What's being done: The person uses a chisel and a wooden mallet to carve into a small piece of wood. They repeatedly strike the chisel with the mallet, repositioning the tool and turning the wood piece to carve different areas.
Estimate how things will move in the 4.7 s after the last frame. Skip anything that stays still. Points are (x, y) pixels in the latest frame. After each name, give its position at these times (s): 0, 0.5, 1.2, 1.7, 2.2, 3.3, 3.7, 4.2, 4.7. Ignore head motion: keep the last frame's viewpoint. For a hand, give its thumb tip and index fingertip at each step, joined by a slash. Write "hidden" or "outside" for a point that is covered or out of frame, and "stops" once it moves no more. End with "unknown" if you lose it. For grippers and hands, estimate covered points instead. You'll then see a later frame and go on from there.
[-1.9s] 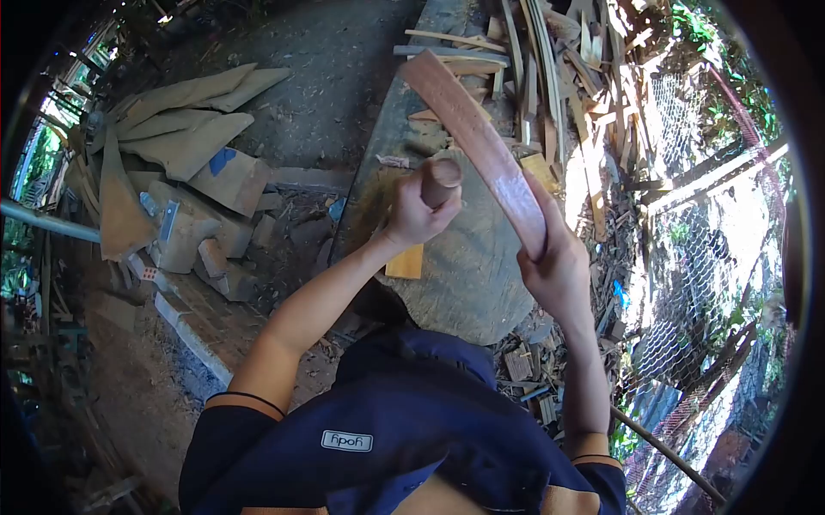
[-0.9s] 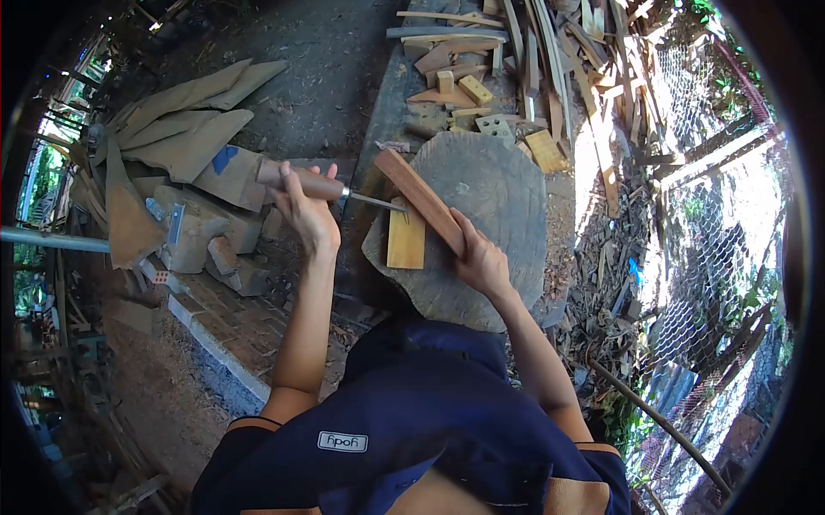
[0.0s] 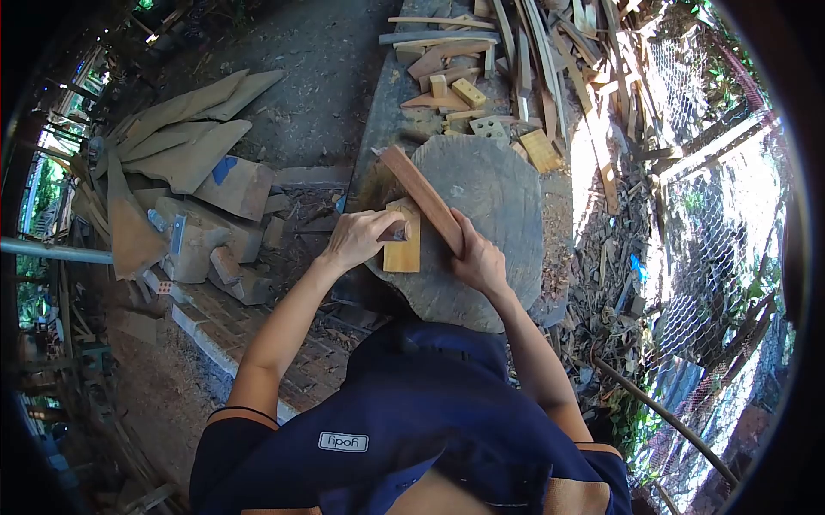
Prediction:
wooden-handled chisel: (392, 232) (402, 237) (315, 212) (331, 199) (336, 200) (323, 214) (322, 217) (325, 218) (328, 197)
long reddish wooden mallet stick: (425, 201) (413, 212) (417, 209) (417, 207) (417, 206) (416, 205) (417, 206) (416, 207) (398, 147)
left hand: (398, 240)/(398, 222) (400, 242)/(397, 226) (265, 162)/(290, 166) (283, 163)/(273, 174) (320, 172)/(295, 168) (272, 195)/(283, 197) (247, 195)/(276, 198) (257, 196)/(291, 193) (336, 167)/(335, 182)
right hand: (460, 258)/(457, 209) (459, 264)/(451, 219) (459, 258)/(450, 215) (460, 259)/(453, 215) (458, 259)/(452, 215) (458, 260)/(452, 215) (458, 261)/(451, 215) (457, 260)/(452, 214) (449, 227)/(438, 165)

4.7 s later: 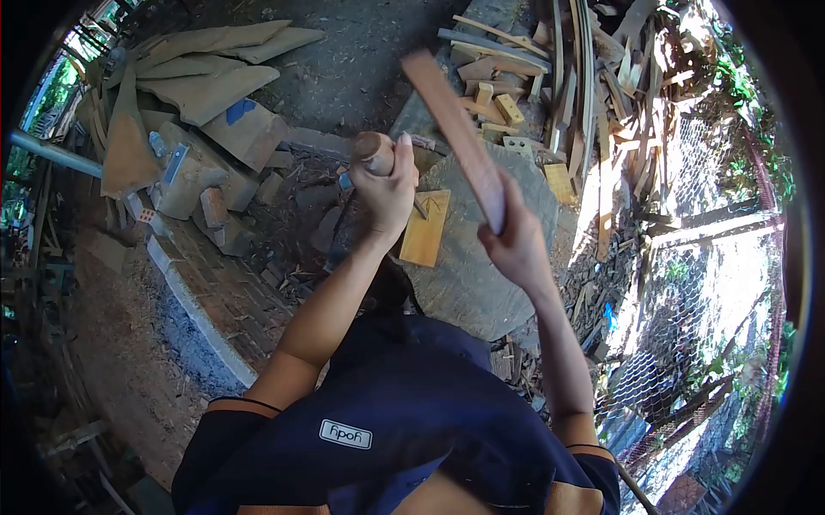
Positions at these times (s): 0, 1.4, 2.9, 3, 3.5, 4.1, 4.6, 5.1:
wooden-handled chisel: (384, 164) (369, 250) (496, 168) (501, 167) (514, 165) (505, 169) (508, 164) (512, 165)
long reddish wooden mallet stick: (464, 139) (442, 197) (457, 215) (459, 215) (460, 221) stops
left hand: (402, 137)/(397, 151) (387, 235)/(376, 238) (495, 165)/(497, 173) (506, 166)/(505, 173) (532, 167)/(518, 175) (523, 177)/(508, 171) (519, 168)/(512, 173) (531, 171)/(516, 172)
right hand: (489, 229)/(496, 169) (474, 254)/(470, 210) stops

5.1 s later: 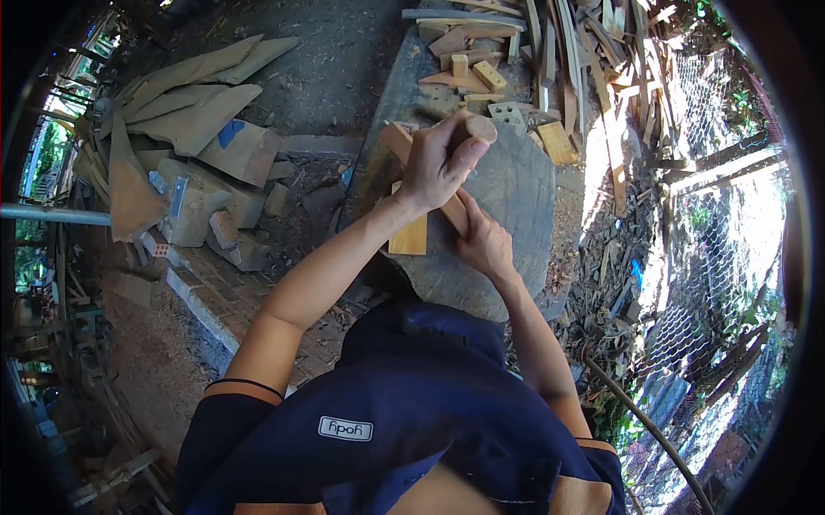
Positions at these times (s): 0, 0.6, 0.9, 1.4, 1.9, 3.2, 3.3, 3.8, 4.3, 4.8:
wooden-handled chisel: (467, 138) (485, 151) (482, 153) (475, 154) (364, 186) (336, 178) (337, 179) (339, 178) (336, 167) (360, 168)
long reddish wooden mallet stick: (449, 205) (511, 116) (508, 118) (598, 88) (425, 178) (423, 182) (423, 182) (424, 181) (427, 178) (317, 116)
left hand: (485, 140)/(478, 143) (506, 158)/(494, 137) (504, 162)/(493, 140) (495, 164)/(483, 142) (398, 164)/(383, 173) (310, 137)/(305, 150) (311, 136)/(306, 150) (318, 141)/(313, 146) (344, 138)/(335, 145) (386, 144)/(360, 138)
right hand: (466, 233)/(460, 188) (557, 221)/(561, 151) (560, 228)/(565, 158) (574, 226)/(619, 151) (472, 233)/(458, 182) (464, 238)/(455, 191) (466, 232)/(456, 189) (467, 232)/(455, 189) (465, 233)/(455, 183) (492, 176)/(414, 111)

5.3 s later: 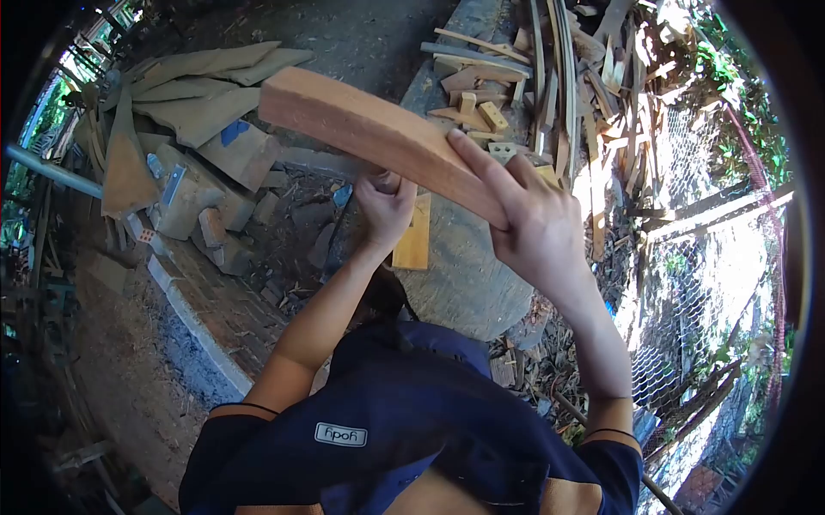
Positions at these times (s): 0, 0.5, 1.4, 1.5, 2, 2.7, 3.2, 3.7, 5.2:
wooden-handled chisel: (385, 182) (357, 192) (344, 211) (353, 199) (435, 166) (449, 165) (459, 163) (461, 162) (489, 211)
long reddish wooden mallet stick: (393, 139) (432, 178) (432, 202) (431, 202) (442, 207) (445, 214) (446, 217) (448, 218) (645, 163)
left hand: (412, 168)/(395, 156) (361, 163)/(350, 171) (309, 169)/(317, 182) (322, 150)/(333, 165) (440, 135)/(436, 128) (439, 141)/(455, 146) (452, 150)/(465, 152) (457, 152)/(467, 159) (520, 219)/(517, 190)
right hand: (522, 213)/(477, 143) (474, 238)/(465, 185) (458, 256)/(460, 214) (458, 256)/(459, 214) (461, 258)/(462, 213) (460, 257)/(463, 211) (460, 255)/(462, 213) (460, 256)/(462, 213) (574, 263)/(606, 218)

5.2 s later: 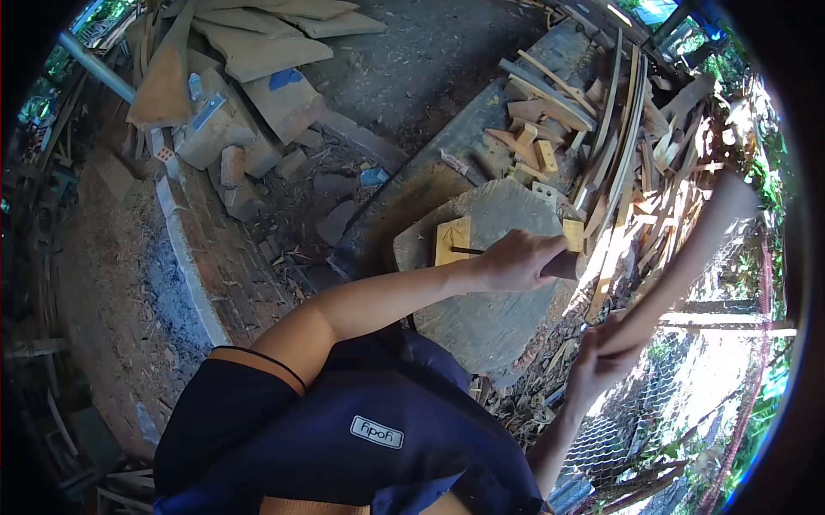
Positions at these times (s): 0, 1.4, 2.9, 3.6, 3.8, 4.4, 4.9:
wooden-handled chisel: (526, 260) (413, 173) (420, 171) (425, 172) (432, 163) (462, 173) (445, 169)
long reddish wooden mallet stick: (681, 273) (476, 237) (477, 237) (476, 236) (481, 234) (558, 136) (508, 169)
left hand: (551, 277)/(560, 252) (410, 111)/(404, 126) (405, 115)/(395, 106) (418, 117)/(403, 118) (453, 131)/(424, 120) (484, 179)/(458, 138) (469, 159)/(444, 130)
right hand: (584, 337)/(627, 307) (480, 301)/(496, 257) (480, 301)/(497, 257) (480, 302)/(498, 258) (482, 300)/(500, 256) (569, 262)/(616, 185) (526, 273)/(555, 207)

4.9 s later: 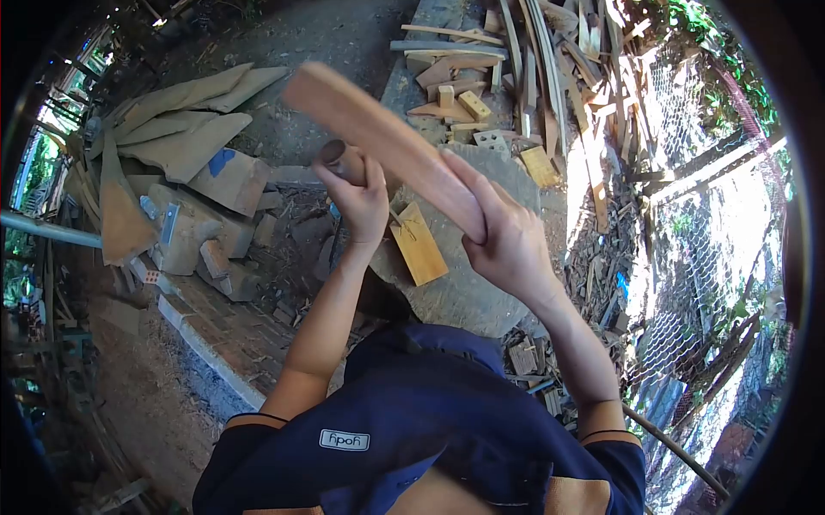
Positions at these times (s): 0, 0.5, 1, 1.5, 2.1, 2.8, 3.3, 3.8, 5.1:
wooden-handled chisel: (353, 174) (332, 211) (336, 215) (339, 214) (342, 211) (339, 212) (339, 213) (342, 200) (323, 210)
long reddish wooden mallet stick: (393, 144) (436, 206) (435, 208) (435, 207) (433, 208) (434, 208) (433, 209) (421, 112) (402, 175)
left hand: (370, 153)/(332, 143) (302, 180)/(275, 185) (300, 172)/(293, 181) (306, 166)/(299, 180) (318, 167)/(313, 183) (314, 168)/(311, 183) (311, 170)/(307, 186) (360, 170)/(338, 177) (317, 175)/(304, 189)
right hand: (470, 225)/(453, 151) (457, 270)/(466, 220) (439, 260)/(462, 224) (438, 261)/(462, 226) (438, 261)/(461, 225) (439, 261)/(461, 225) (438, 261)/(461, 225) (428, 204)/(461, 112) (452, 250)/(440, 185)

